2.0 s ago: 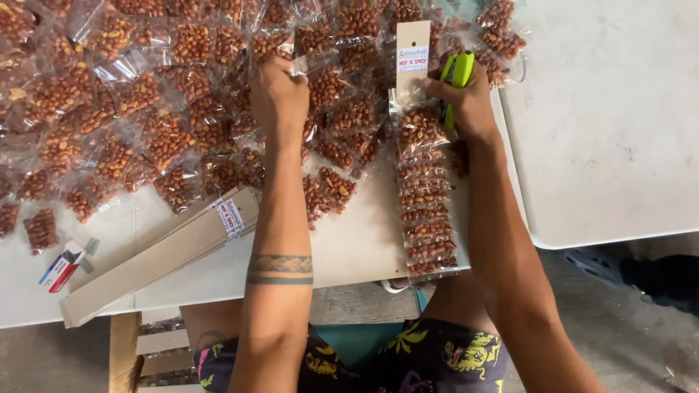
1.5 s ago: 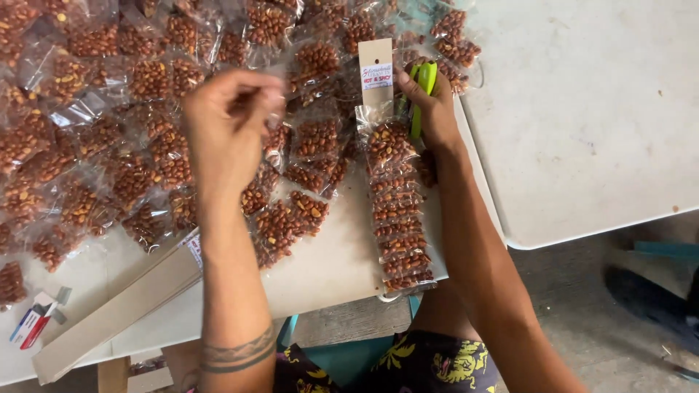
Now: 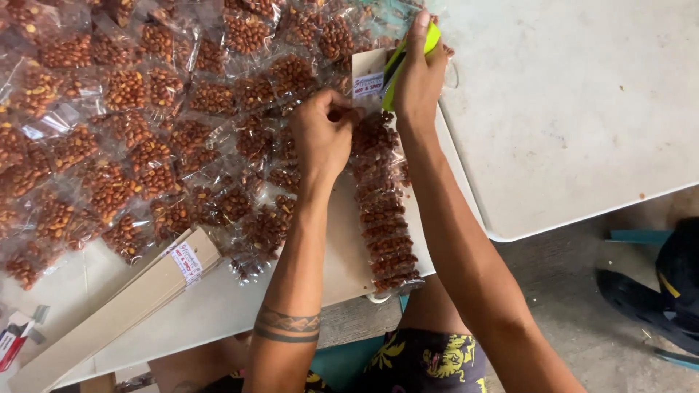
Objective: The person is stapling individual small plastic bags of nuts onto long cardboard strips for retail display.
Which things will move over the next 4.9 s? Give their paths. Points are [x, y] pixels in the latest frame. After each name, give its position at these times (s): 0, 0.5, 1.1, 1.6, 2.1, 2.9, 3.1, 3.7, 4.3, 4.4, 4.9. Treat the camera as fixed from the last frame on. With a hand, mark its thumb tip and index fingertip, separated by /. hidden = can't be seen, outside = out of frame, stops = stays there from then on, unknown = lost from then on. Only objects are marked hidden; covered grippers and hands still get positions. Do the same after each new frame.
lime green stapler: [408, 59] [479, 105] [541, 382] [514, 379] outside outside outside [388, 358] [383, 368] [381, 368] [374, 380]
cardboard strip filled with nut bags: [381, 191] [389, 191] [616, 294] outside outside outside outside [160, 371] outside outside outside
small bag of nuts: [374, 131] [379, 143] [606, 295] outside outside outside outside hidden hidden hidden hidden
left hand: [355, 119]/[355, 109] [377, 119]/[360, 107] [646, 249]/[626, 238] outside outside outside outside [172, 385]/outside outside outside outside/[139, 392]
right hand: [426, 21]/[403, 44] [526, 73]/[482, 87] [562, 361]/[545, 370] [526, 353]/[513, 366] [484, 371]/[463, 381] [348, 386]/outside [345, 383]/outside [374, 345]/[370, 357] [366, 348]/[362, 363] [364, 349]/[360, 363] [353, 354]/[352, 370]

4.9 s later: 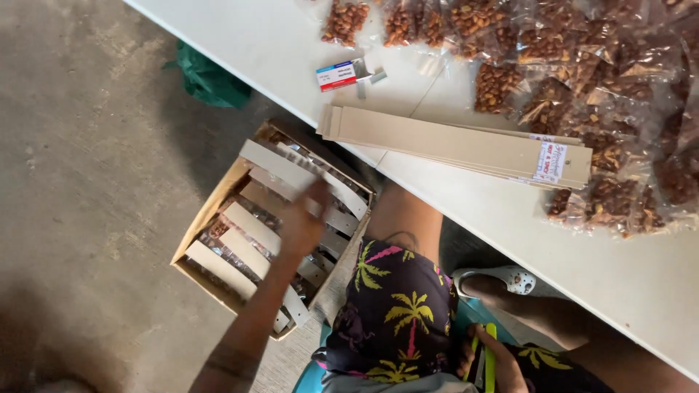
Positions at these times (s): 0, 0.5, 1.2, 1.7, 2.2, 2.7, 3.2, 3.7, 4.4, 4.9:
lime green stapler: [483, 358] [479, 360] [564, 358] [518, 329] [517, 323] [595, 362] outside [689, 246] [683, 246] outside
cardboard strip filled with nut bags: [297, 183] [318, 177] [339, 185] stops
stack of cardboard strips: [455, 145] [455, 145] [438, 146] [360, 165] [427, 55] [409, 89] [430, 102] stops
single cardboard strip: hidden hidden hidden hidden hidden [406, 78] outside outside outside outside
small bag of nuts: hidden hidden hidden hidden hidden [611, 211] [585, 206] [605, 272] [617, 258] [675, 272]
left hand: [325, 211]/[328, 192] [338, 181]/[300, 158] [418, 178]/[428, 125] [334, 221]/[333, 174] [432, 108]/[385, 62] [394, 94]/[389, 82] [601, 221]/[564, 196] [623, 243]/[633, 242] [635, 239]/[638, 230] [674, 253]/[690, 260]
right hand: [476, 324]/[466, 333] [471, 330]/[461, 337] [553, 350]/[537, 328] [498, 327]/[493, 324] [499, 323]/[491, 320] [596, 340]/[560, 329] [660, 264]/[662, 277] [645, 229]/[662, 238] [639, 232]/[655, 231] outside

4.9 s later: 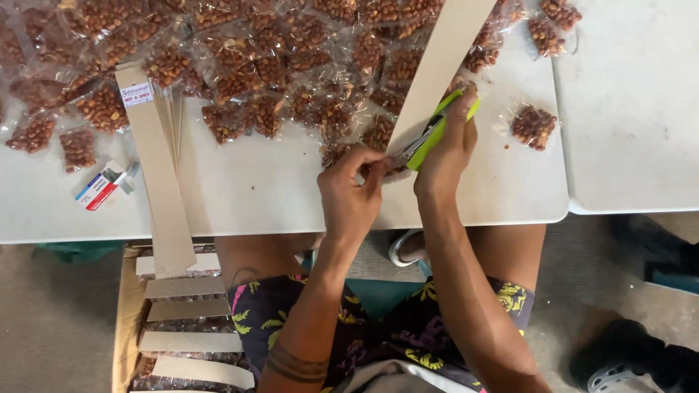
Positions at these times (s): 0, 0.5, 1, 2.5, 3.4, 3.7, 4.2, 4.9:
lime green stapler: [437, 131] [426, 131] [434, 135] [467, 115] [448, 110] [452, 113] [454, 114] [424, 128]
single cardboard strip: [439, 60] [378, 55] [413, 67] [419, 61] [409, 55] [412, 60] [418, 53] [381, 70]
small bag of nuts: [395, 172] [393, 187] [395, 186] hidden hidden hidden hidden hidden
small bag of nuts: hidden [347, 158] [341, 152] [400, 172] [406, 165] [408, 169] [405, 189] hidden
small bag of nuts: hidden hidden hidden hidden [353, 69] [368, 109] [408, 151] [383, 175]
left hand: [387, 159]/[390, 160] [344, 146]/[332, 141] [335, 147]/[324, 134] [387, 156]/[388, 151] [343, 57]/[341, 53] [350, 94]/[348, 84] [384, 146]/[392, 151] [366, 156]/[363, 146]
right hand: [471, 95]/[438, 94] [393, 142]/[407, 130] [400, 140]/[418, 132] [498, 84]/[458, 92] [407, 120]/[432, 122] [413, 120]/[430, 114] [409, 125]/[427, 117] [379, 143]/[404, 130]

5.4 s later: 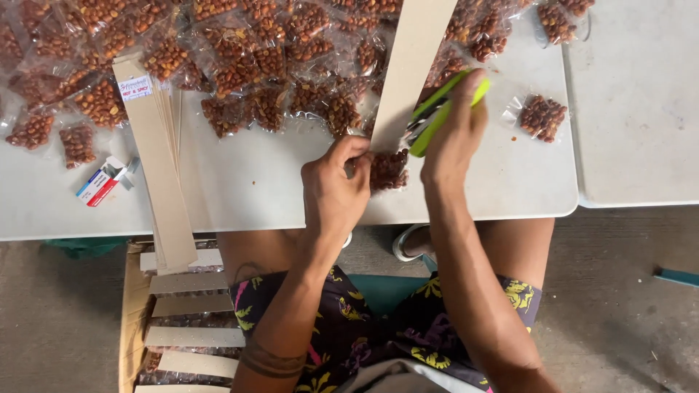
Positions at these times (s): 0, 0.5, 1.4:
lime green stapler: [443, 112] [439, 101] [418, 97]
single cardboard strip: [413, 60] [387, 47] [377, 19]
small bag of nuts: [388, 169] [396, 185] [374, 118]
left hand: [367, 159]/[369, 147] [378, 160]/[373, 145] [334, 90]/[342, 61]
right hand: [479, 75]/[442, 99] [458, 62]/[439, 79] [591, 219]/[604, 204]

